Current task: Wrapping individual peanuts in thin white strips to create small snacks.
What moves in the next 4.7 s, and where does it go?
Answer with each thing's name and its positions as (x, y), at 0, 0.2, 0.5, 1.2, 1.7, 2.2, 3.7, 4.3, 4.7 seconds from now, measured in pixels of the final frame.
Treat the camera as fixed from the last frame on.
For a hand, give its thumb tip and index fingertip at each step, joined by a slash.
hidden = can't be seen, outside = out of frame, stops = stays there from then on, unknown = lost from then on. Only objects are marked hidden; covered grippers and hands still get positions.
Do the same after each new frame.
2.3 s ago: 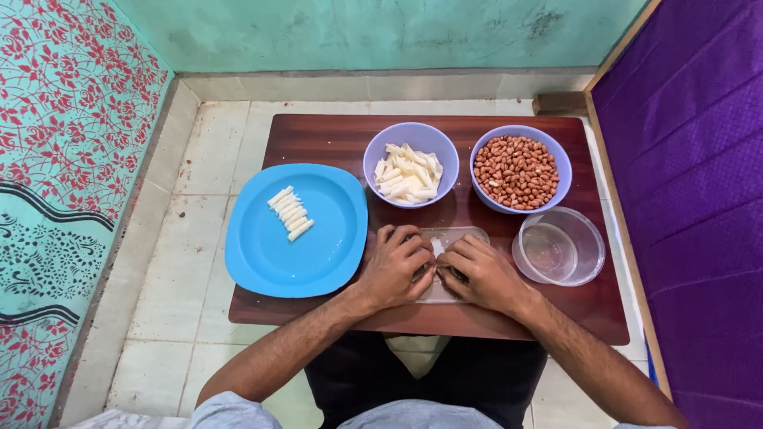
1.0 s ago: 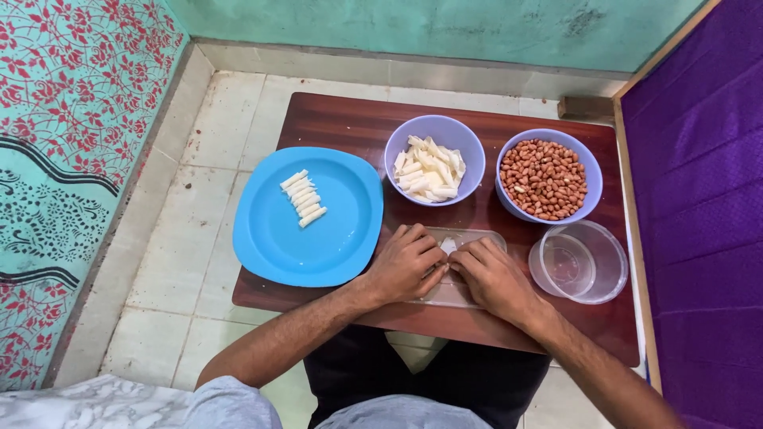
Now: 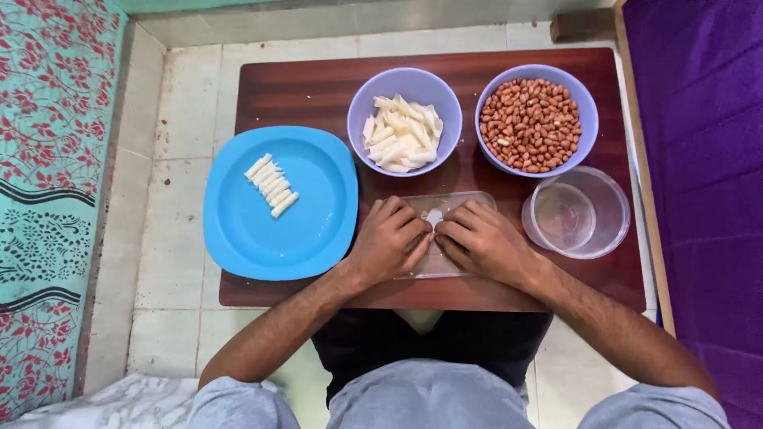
thin white wrapper strip: (434, 222) (435, 224) (435, 221) (434, 223) (431, 231) (431, 231) (432, 234) (431, 238) (437, 238)
right hand: (439, 235)/(443, 234) (440, 234)/(447, 235) (439, 231)/(444, 232) (441, 230)/(442, 228) (441, 231)/(442, 230) (441, 230)/(442, 229) (447, 231)/(437, 225) (527, 226)/(536, 206) (548, 231)/(560, 200)

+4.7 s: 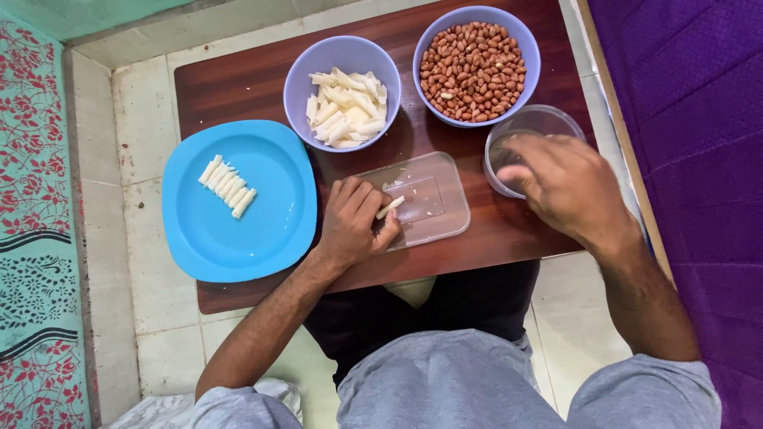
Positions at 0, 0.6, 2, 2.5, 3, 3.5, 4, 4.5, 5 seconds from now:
thin white wrapper strip: (391, 206) (391, 205) (355, 157) (362, 155) (352, 161) (368, 152) (367, 150) stops
left hand: (393, 207)/(386, 205) (387, 212)/(384, 203) (360, 158)/(351, 152) (358, 155)/(354, 151) (353, 161)/(348, 159) (354, 157)/(358, 150) (352, 149)/(353, 143) stops
right hand: (499, 177)/(509, 142) (498, 132)/(532, 167) (378, 163)/(368, 140) (374, 164)/(372, 152) (370, 166)/(364, 154) (382, 150)/(376, 145) (382, 153)/(374, 140) (382, 153)/(377, 146) (379, 157)/(378, 139)

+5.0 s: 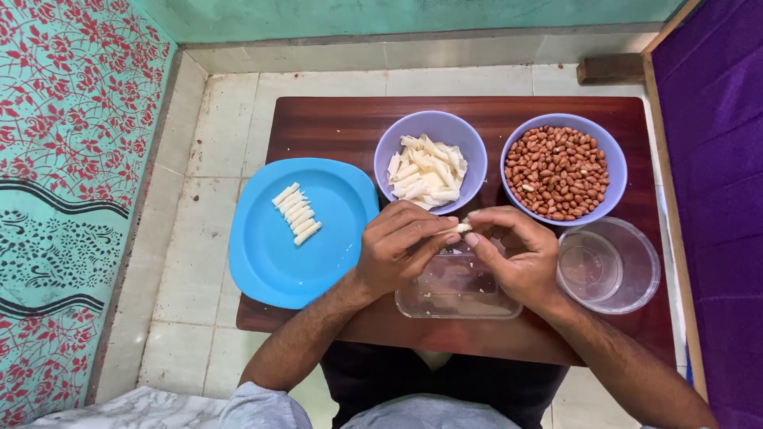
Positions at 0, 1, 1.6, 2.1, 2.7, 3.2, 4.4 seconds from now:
right hand: (471, 236)/(474, 220) (467, 241)/(469, 235) (480, 235)/(479, 228) (472, 241)/(474, 234) (463, 241)/(467, 233) (459, 240)/(461, 235) (464, 237)/(473, 227)

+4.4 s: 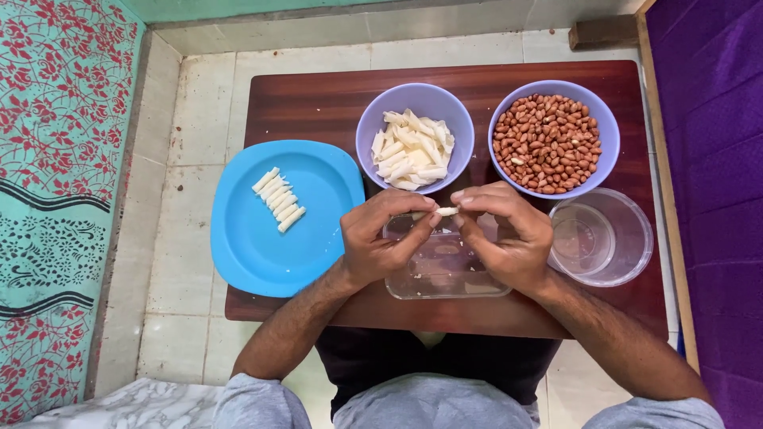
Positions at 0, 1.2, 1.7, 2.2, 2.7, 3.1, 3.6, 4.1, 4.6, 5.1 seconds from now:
left hand: (435, 213)/(430, 204) (437, 214)/(431, 208) (437, 215)/(431, 209) (440, 217)/(437, 212) (441, 218)/(439, 215) (446, 224)/(443, 215) (441, 219)/(437, 206) (445, 218)/(438, 201) (444, 221)/(433, 225) (449, 233)/(433, 224)
right hand: (454, 213)/(462, 202) (465, 211)/(466, 201) (456, 218)/(465, 201) (453, 216)/(463, 199) (453, 220)/(462, 198) (457, 219)/(466, 198) (453, 219)/(453, 206) (458, 218)/(462, 212) (457, 221)/(460, 216) (452, 226)/(454, 221)

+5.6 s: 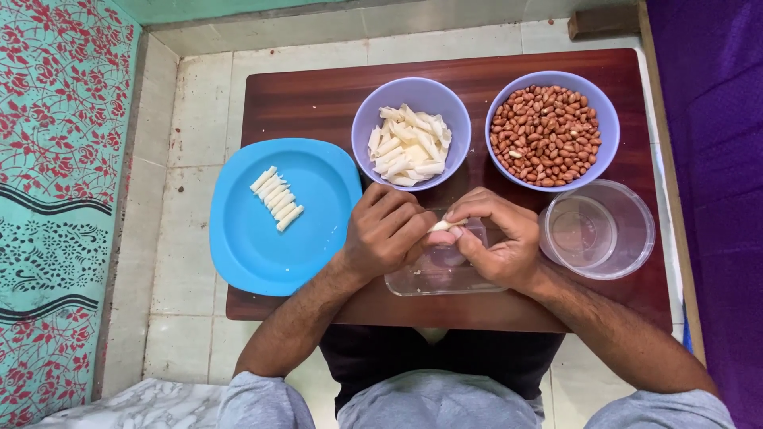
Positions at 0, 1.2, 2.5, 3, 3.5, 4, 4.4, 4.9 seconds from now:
left hand: (442, 239)/(429, 223) (441, 229)/(440, 218) (444, 221)/(439, 227) stops

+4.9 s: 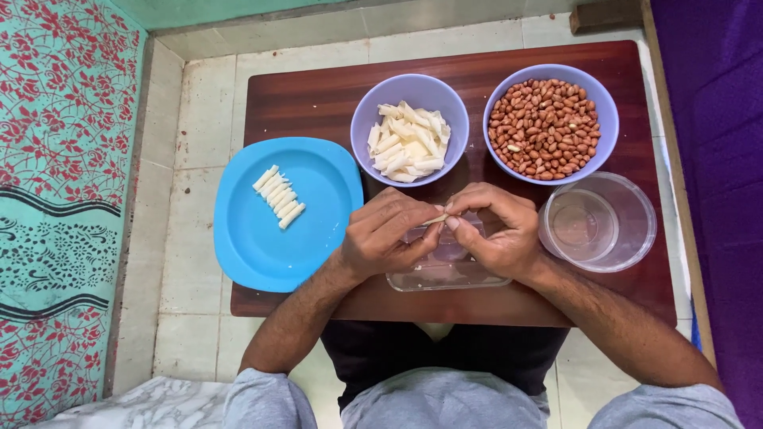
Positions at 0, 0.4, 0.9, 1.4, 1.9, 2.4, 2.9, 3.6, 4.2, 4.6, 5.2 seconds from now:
thin white wrapper strip: (438, 218) (446, 211) (437, 216) (444, 214) (445, 213) (448, 210) (448, 211) (445, 213) (446, 210) stops

